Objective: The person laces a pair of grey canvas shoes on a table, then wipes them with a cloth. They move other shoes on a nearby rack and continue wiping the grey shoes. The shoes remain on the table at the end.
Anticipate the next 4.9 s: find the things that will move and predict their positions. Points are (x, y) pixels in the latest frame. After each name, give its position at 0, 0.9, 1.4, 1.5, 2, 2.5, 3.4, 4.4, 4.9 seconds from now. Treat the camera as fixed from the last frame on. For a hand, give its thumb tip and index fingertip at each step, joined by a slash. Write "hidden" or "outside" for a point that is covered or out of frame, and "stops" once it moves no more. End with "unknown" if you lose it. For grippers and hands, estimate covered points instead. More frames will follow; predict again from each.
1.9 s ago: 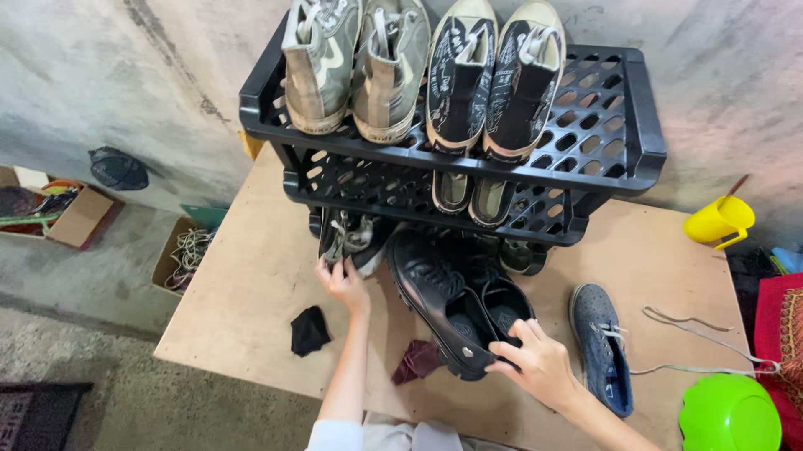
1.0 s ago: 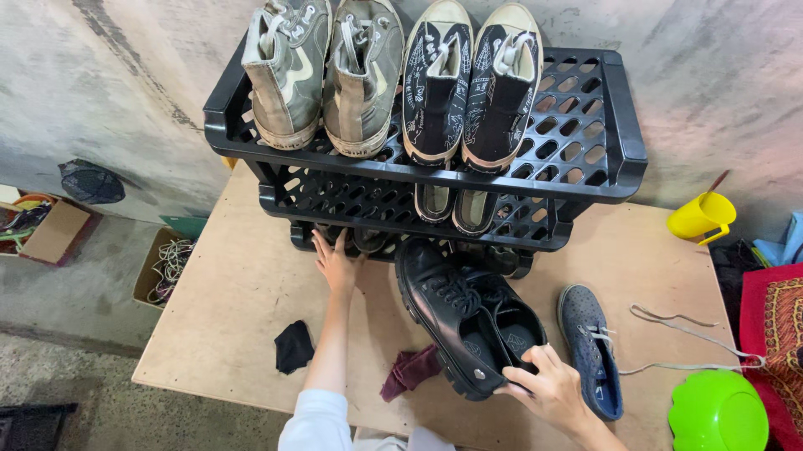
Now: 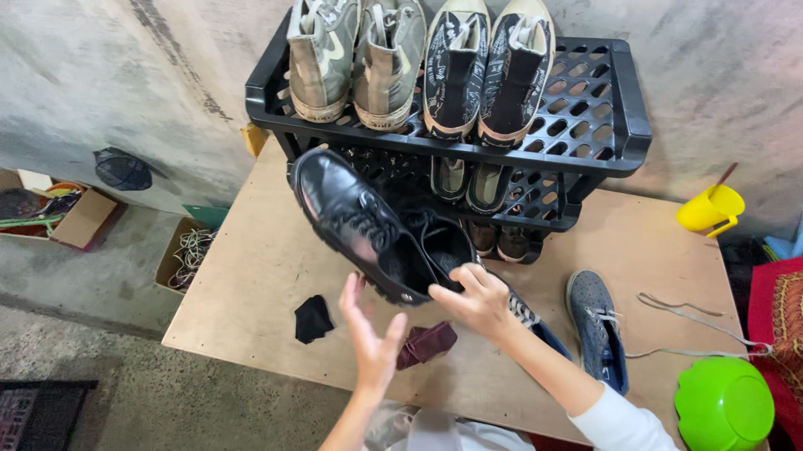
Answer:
black leather shoe: (358, 228) (345, 194) (340, 185) (339, 186) (334, 175) stops
black leather shoe: (435, 238) (406, 206) (392, 194) (391, 195) (387, 183) (375, 173) (381, 182) stops
dark shoe with white trim: (449, 178) (449, 178) (449, 178) (449, 178) (449, 178) (449, 178) (453, 191) (500, 193) (492, 191)
dark shoe with white trim: (488, 187) (488, 187) (488, 187) (488, 187) (488, 187) (488, 187) (489, 197) (542, 197) (533, 199)
left hand: (399, 315)/(350, 279) (332, 202)/(315, 178) (364, 206)/(319, 173) (362, 213)/(329, 182) (350, 192)/(323, 167) (351, 176)/(318, 142) (464, 213)/(451, 189) (476, 208)/(482, 189) (356, 172)/(308, 149)
right hand: (441, 296)/(434, 290) (400, 254)/(395, 229) (372, 239)/(373, 206) (392, 238)/(384, 201) (374, 224)/(378, 201) (364, 188)/(369, 156) (469, 210)/(487, 200) (499, 209)/(515, 205) (376, 199)/(410, 148)

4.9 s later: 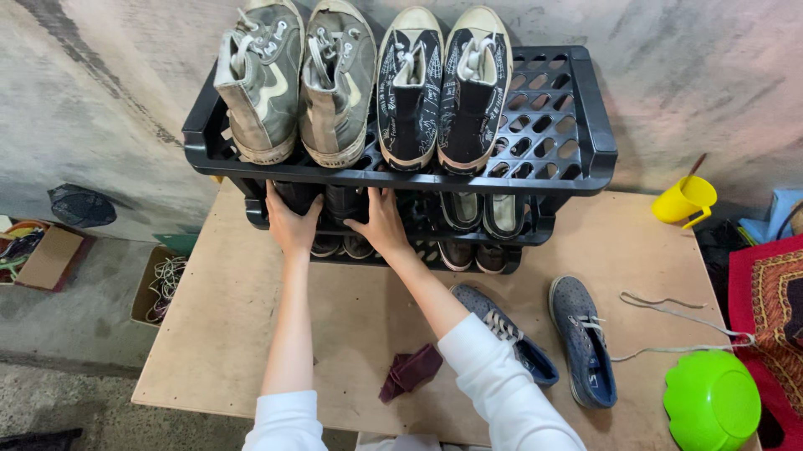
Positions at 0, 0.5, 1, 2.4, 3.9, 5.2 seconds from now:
black leather shoe: (296, 197) (319, 201) (333, 203) stops
black leather shoe: (346, 202) (366, 206) (379, 206) stops
olive low-top sneaker: (325, 246) (325, 246) (325, 246) (297, 253) (305, 246) (305, 246)
olive low-top sneaker: (359, 247) (359, 247) hidden (355, 256) (342, 248) (342, 248)
grey-green high-top sneaker: (261, 83) (261, 83) (261, 83) (261, 83) (268, 69) (322, 344)
grey-green high-top sneaker: (336, 85) (336, 85) (336, 85) (336, 85) (342, 71) (413, 324)
left hand: (320, 196)/(265, 177) (342, 198)/(293, 182) (355, 212)/(318, 200) (333, 242)/(281, 234) (281, 99)/(235, 82) (308, 398)/(300, 390)
right hand: (344, 223)/(373, 168) (360, 223)/(386, 174) (431, 253)/(431, 245) (346, 253)/(372, 224) (311, 118)/(360, 81) (446, 360)/(459, 333)

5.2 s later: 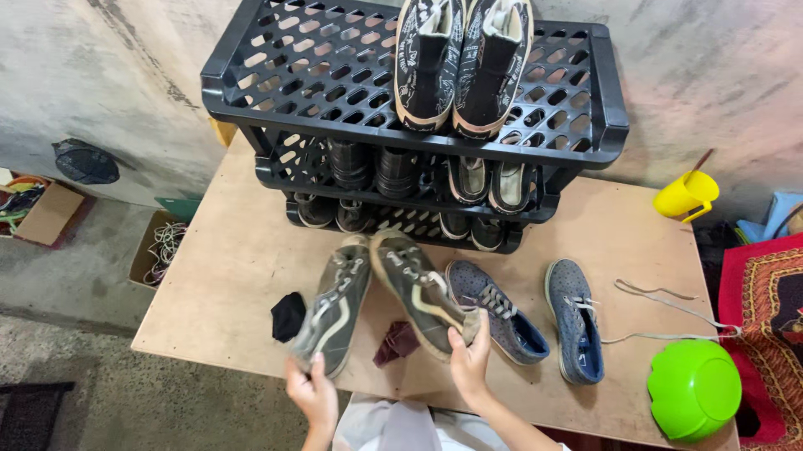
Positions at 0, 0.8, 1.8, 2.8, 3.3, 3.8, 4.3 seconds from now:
grey-green high-top sneaker: (333, 307) (387, 253) (384, 249) (380, 233) (384, 242) stops
grey-green high-top sneaker: (420, 294) (430, 246) (427, 239) (416, 239) (454, 241) (451, 235) (444, 233)
dark low-top sneaker with white toe cap: (454, 224) (454, 224) (455, 235) (470, 251) (542, 306) (713, 274) (557, 203)
dark low-top sneaker with white toe cap: (487, 232) (487, 232) (495, 237) (512, 243) (596, 301) (799, 300) (647, 207)
left hand: (317, 356)/(309, 348) (394, 277)/(381, 265) (439, 267)/(434, 240) (412, 276)/(410, 253) (454, 274)/(457, 247) (442, 243)/(436, 213) (441, 257)/(435, 233)
right hand: (452, 328)/(465, 305) (422, 262)/(438, 251) (466, 248)/(467, 218) (489, 299)/(486, 259) (572, 379)/(585, 324) (698, 383)/(751, 361) (582, 345)/(624, 319)

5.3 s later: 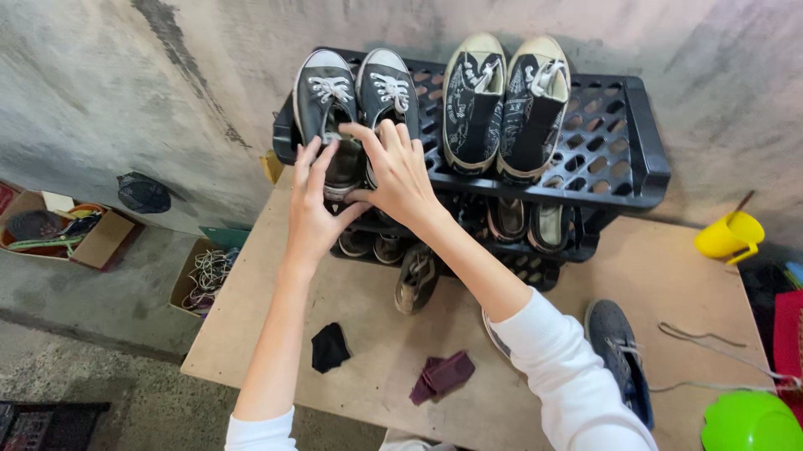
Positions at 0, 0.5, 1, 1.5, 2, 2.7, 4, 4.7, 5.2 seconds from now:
black leather shoe: (362, 206) (362, 206) (362, 206) (372, 207) (384, 208) (375, 209) stops
black leather shoe: (402, 211) (402, 211) (402, 211) (402, 211) (425, 214) (413, 217) stops
dark shoe with white trim: (507, 219) (507, 219) (507, 219) (507, 219) (507, 219) (505, 225) (481, 221) stops
dark shoe with white trim: (548, 227) (548, 227) (548, 227) (548, 227) (548, 227) (545, 231) (519, 230) stops
grey-green high-top sneaker: (417, 278) (417, 278) (417, 278) (417, 278) (417, 278) (417, 278) (422, 276) (436, 262) (458, 263)
grey-green high-top sneaker: (473, 272) (473, 272) (473, 272) (473, 272) (473, 272) hidden (487, 270) (485, 268) (495, 267)
dark low-top sneaker with white toe cap: (327, 119) (329, 104) (334, 85) (339, 91) stops
dark low-top sneaker with white toe cap: (388, 113) (389, 107) (392, 93) stops
left hand: (371, 203)/(336, 141) (345, 164)/(316, 125) (356, 145)/(322, 106) (338, 165)/(316, 152) (400, 215)/(359, 187) (489, 250)/(489, 217) (424, 298)/(404, 294) (448, 261)/(438, 247) (453, 370)/(448, 357)
right hand: (352, 198)/(345, 127) (382, 187)/(381, 127) (373, 167)/(380, 110) (403, 182)/(404, 171) (409, 224)/(453, 192) (517, 244)/(553, 218) (500, 264)/(496, 262) (467, 256)/(477, 247) (558, 307)/(555, 298)

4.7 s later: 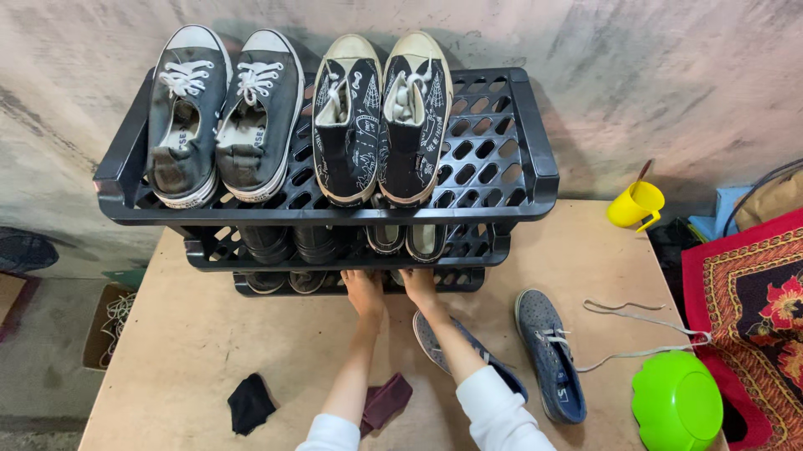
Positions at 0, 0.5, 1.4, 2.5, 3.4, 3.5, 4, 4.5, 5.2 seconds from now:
grey-green high-top sneaker: (359, 276) (375, 272) stops
dark low-top sneaker with white toe cap: (187, 116) (187, 116) (187, 116) (187, 116) (187, 116) (187, 116) (187, 116) (187, 116) (191, 100)
grey dotted canvas shoe, fully laced: (467, 356) (467, 356) (479, 370) (564, 337) (509, 114) (506, 105) (493, 106) (485, 107) (480, 107)
maroon cloth: (385, 402) (395, 393) (449, 324) (433, 366) stops
left hand: (377, 269)/(364, 256) (393, 384)/(387, 372) (436, 346)/(454, 321) (423, 372)/(429, 348) (377, 198)/(335, 161) (381, 179)/(309, 129) (372, 168)/(330, 130) (364, 171)/(312, 135) (221, 156)/(189, 116)
right hand: (396, 260)/(407, 247) (491, 298)/(489, 288) (494, 384)/(500, 366) (577, 387)/(591, 365) (478, 154)/(511, 157) (458, 159)/(500, 147) (446, 162)/(488, 145) stops

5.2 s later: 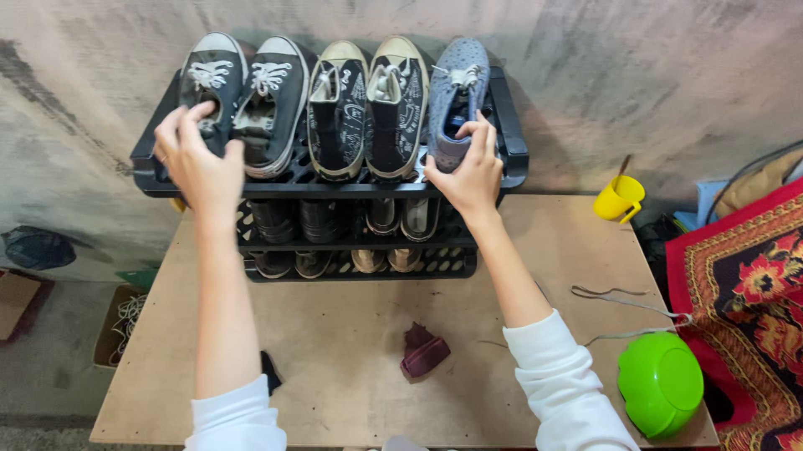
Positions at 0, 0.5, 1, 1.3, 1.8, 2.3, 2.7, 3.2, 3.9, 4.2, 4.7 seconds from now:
dark low-top sneaker with white toe cap: (208, 98) (211, 102) (200, 102) (203, 99) (193, 109) stops
dark low-top sneaker with white toe cap: (271, 106) (271, 106) (259, 105) (250, 103) (250, 113) stops
black printed high-top sneaker: (338, 110) (338, 110) (338, 110) (338, 110) (338, 103) (318, 102) (317, 113) stops
black printed high-top sneaker: (395, 109) (395, 109) (395, 109) (395, 109) (396, 103) (376, 104) (377, 112) stops
grey dotted canvas shoe, fully laced: (457, 103) (458, 109) (458, 109) (458, 109) (458, 109) (458, 109) (458, 109) (438, 104) (437, 114) stops
grey dotted canvas shoe with loose lace: (536, 330) (536, 330) (536, 330) (536, 330) (536, 330) (536, 330) (536, 330) (536, 330) (536, 330) (539, 335) (516, 332)
maroon cloth: (423, 351) (423, 351) (423, 351) (423, 351) (423, 351) (423, 351) (423, 351) (423, 351) (432, 354) (428, 350) (412, 333)
left hand: (232, 145)/(207, 109) (228, 156)/(202, 134) (213, 151)/(195, 135) (217, 156)/(198, 121) (368, 162)/(318, 112) (347, 164)/(312, 115) (348, 161)/(310, 123) (417, 204)/(413, 176) (441, 347)/(436, 323) (435, 373)/(438, 346) (400, 323)/(401, 321)
right hand: (429, 155)/(462, 131) (269, 192)/(267, 147) (244, 178)/(262, 126) (250, 169)/(259, 122) (368, 156)/(414, 116) (351, 156)/(384, 119) (420, 153)/(462, 118) (412, 160)/(463, 115) (503, 230)/(521, 211) (541, 354)/(570, 339) (517, 372)/(533, 346)

